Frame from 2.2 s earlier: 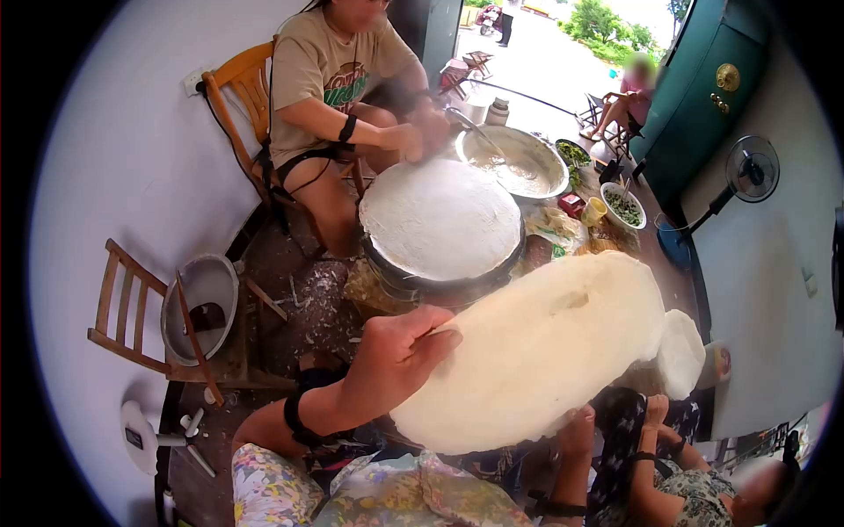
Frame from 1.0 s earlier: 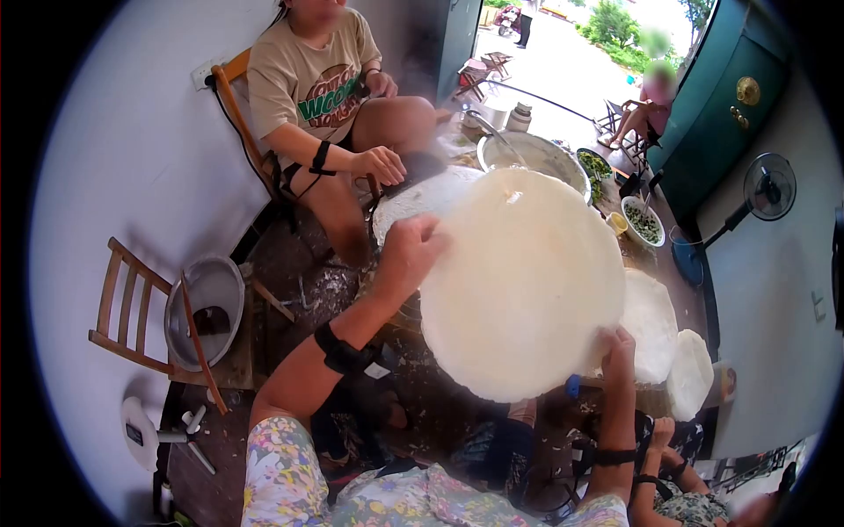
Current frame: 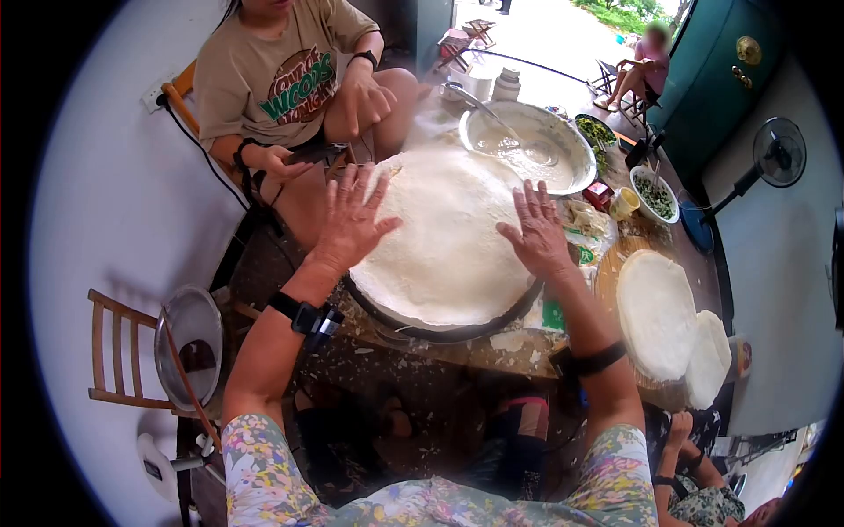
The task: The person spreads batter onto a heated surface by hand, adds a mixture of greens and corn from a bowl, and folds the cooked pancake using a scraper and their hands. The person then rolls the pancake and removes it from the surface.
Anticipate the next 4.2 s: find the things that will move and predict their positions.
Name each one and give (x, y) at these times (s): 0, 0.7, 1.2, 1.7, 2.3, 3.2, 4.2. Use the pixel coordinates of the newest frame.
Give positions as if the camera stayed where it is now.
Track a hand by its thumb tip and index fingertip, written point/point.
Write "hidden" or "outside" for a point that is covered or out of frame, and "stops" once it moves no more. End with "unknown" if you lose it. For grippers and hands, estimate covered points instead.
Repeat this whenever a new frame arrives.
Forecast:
left hand: (394, 222)/(380, 175) (423, 272)/(411, 221) (354, 423)/(335, 370) (305, 471)/(277, 437) (328, 483)/(311, 459) (362, 500)/(358, 484) (303, 467)/(294, 447)
right hand: (498, 226)/(519, 189) (462, 264)/(478, 220) (533, 285)/(548, 246) (512, 370)/(518, 335) (469, 456)/(477, 430) (477, 503)/(479, 484) (497, 487)/(505, 471)

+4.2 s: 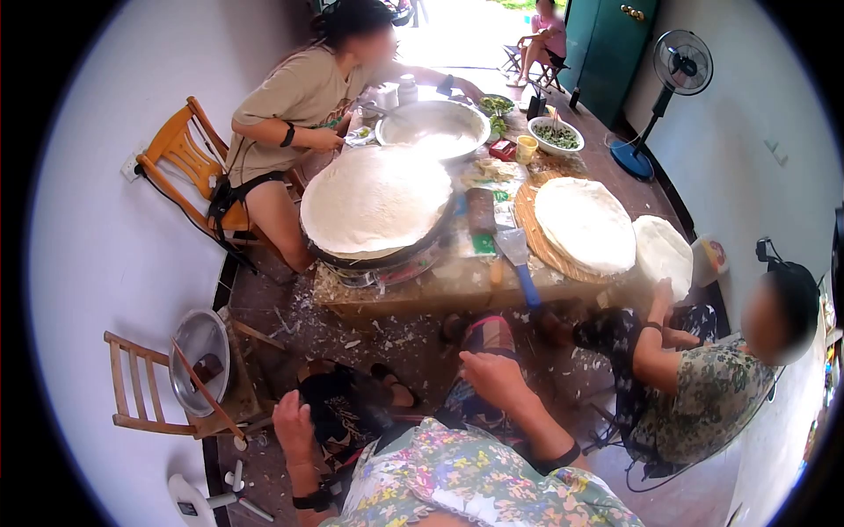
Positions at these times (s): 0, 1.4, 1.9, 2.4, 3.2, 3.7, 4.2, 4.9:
left hand: (304, 407)/(295, 392) (288, 419)/(279, 406) (292, 419)/(285, 407) (297, 418)/(291, 406) (301, 414)/(295, 402) (310, 411)/(305, 398) stops

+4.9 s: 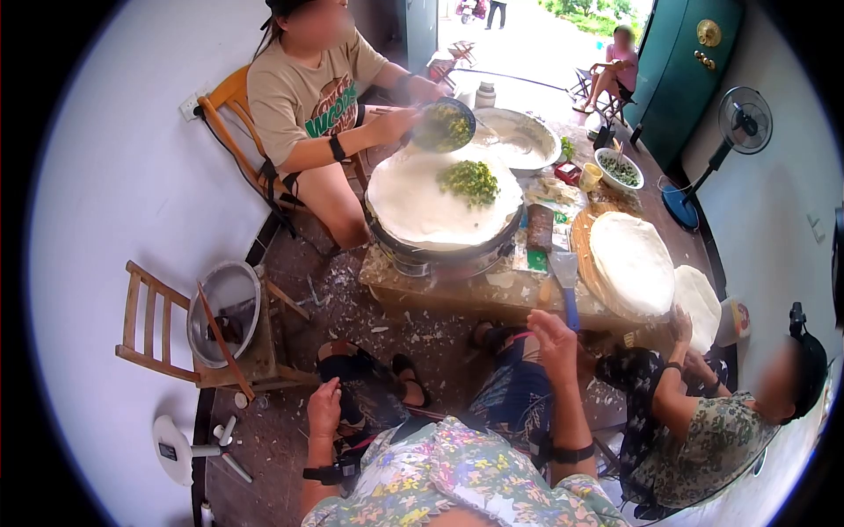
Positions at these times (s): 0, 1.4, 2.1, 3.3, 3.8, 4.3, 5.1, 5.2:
right hand: (533, 325)/(532, 313) (523, 335)/(521, 324) (530, 343)/(522, 326) (524, 345)/(517, 333) (525, 348)/(519, 335) stops

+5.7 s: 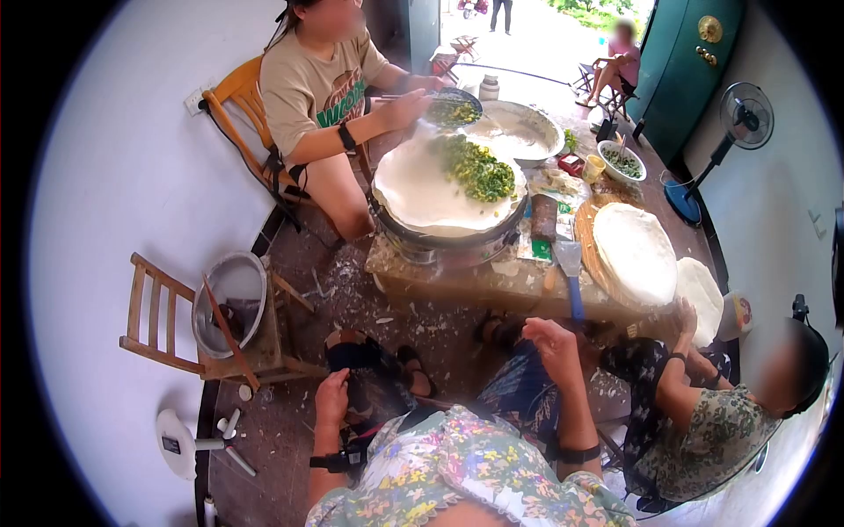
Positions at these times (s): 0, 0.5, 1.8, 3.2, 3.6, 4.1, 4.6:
right hand: (534, 335)/(529, 321) (531, 337)/(524, 323) (532, 337)/(526, 324) (524, 344)/(518, 331) (579, 313)/(596, 284) (585, 320)/(589, 294) (504, 375)/(506, 353)

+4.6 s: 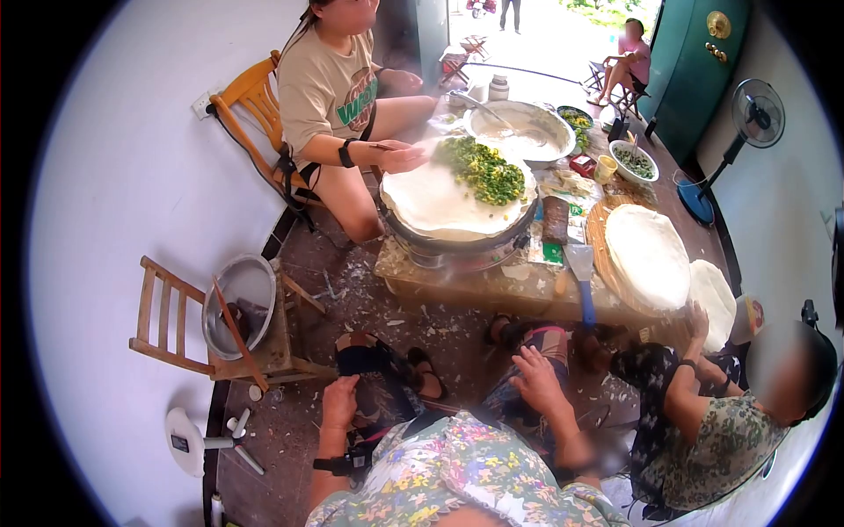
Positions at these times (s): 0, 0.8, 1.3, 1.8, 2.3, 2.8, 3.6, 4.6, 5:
right hand: (511, 381)/(514, 358) (510, 382)/(511, 357) (490, 314)/(490, 284) (434, 383)/(419, 362) (442, 392)/(430, 371) (445, 393)/(433, 371) (408, 369)/(395, 351) (437, 399)/(430, 383) (447, 390)/(434, 368)

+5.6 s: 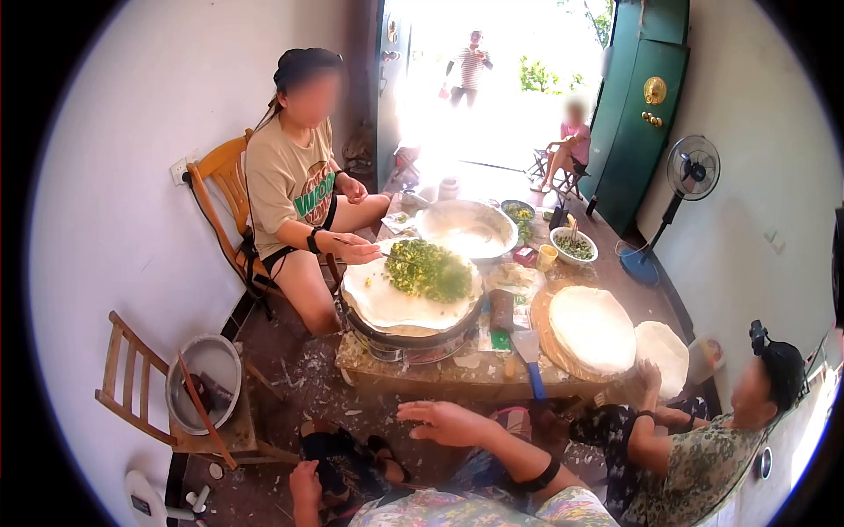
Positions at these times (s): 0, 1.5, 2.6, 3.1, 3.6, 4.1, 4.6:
right hand: (414, 435)/(399, 413) (417, 471)/(401, 450) (471, 362)/(469, 329) (472, 384)/(466, 350) (466, 398)/(460, 364) (453, 412)/(445, 387) (455, 413)/(447, 389)

